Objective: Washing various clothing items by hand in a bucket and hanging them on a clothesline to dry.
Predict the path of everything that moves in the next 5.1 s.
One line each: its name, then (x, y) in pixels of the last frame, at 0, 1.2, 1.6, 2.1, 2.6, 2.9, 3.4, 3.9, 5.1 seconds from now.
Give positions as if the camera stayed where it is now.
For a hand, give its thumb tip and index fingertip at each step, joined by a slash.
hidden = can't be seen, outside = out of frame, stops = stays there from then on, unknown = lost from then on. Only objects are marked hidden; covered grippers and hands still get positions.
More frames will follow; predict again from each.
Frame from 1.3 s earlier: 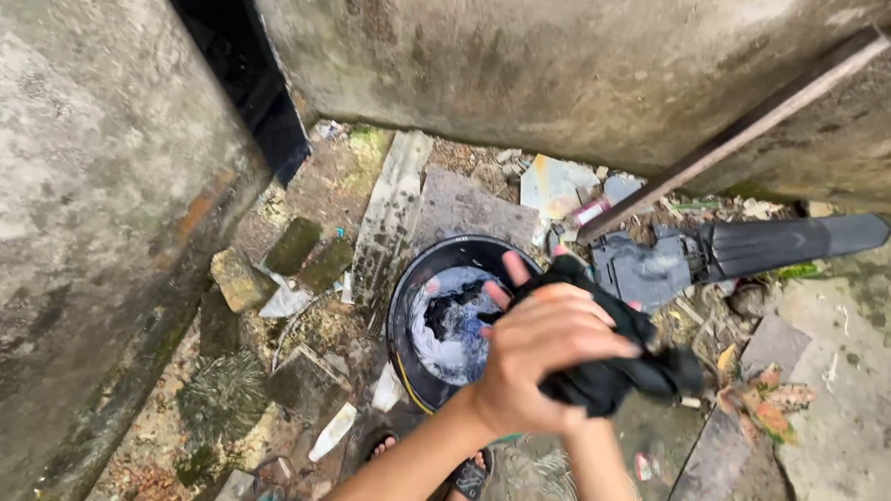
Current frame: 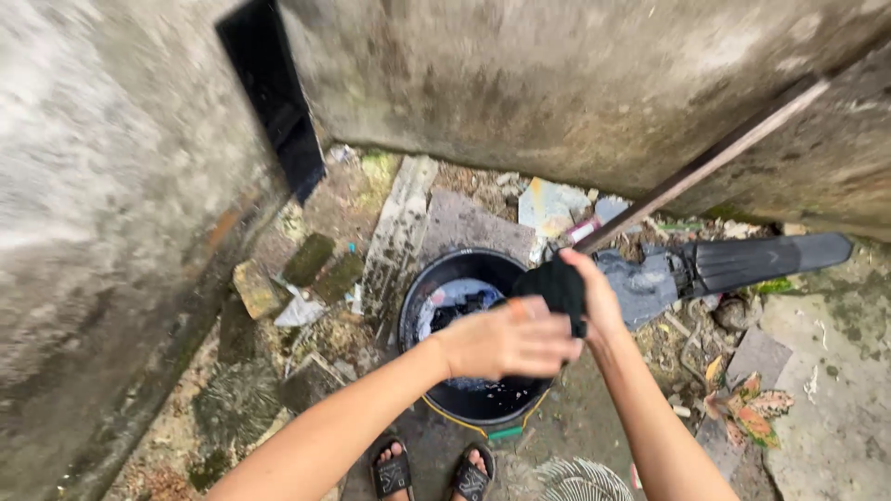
dark green T-shirt: (554, 292) (347, 10) hidden outside outside outside (217, 244) (19, 264) hidden
left hand: (524, 363)/(550, 366) outside unknown

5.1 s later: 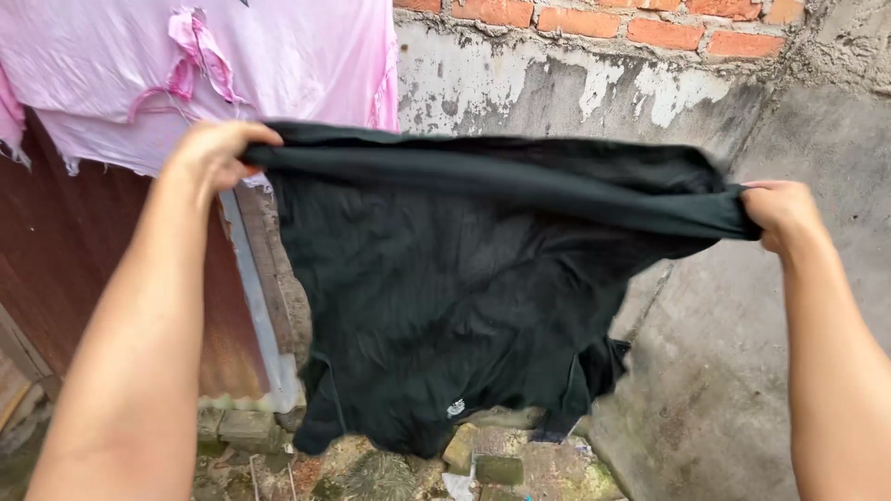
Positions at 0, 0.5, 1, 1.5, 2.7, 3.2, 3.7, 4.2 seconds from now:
dark green T-shirt: (466, 278) (483, 313) (494, 343) (520, 248) (580, 44) (570, 107) (563, 88) (578, 106)
left hand: (268, 129)/(257, 133) (215, 144)/(216, 152) (233, 138)/(236, 135) (421, 160)/(416, 128) outside outside outside outside
right hand: (754, 187)/(748, 180) (790, 179)/(787, 169) (807, 209)/(789, 211) (669, 218)/(672, 198) outside outside outside outside

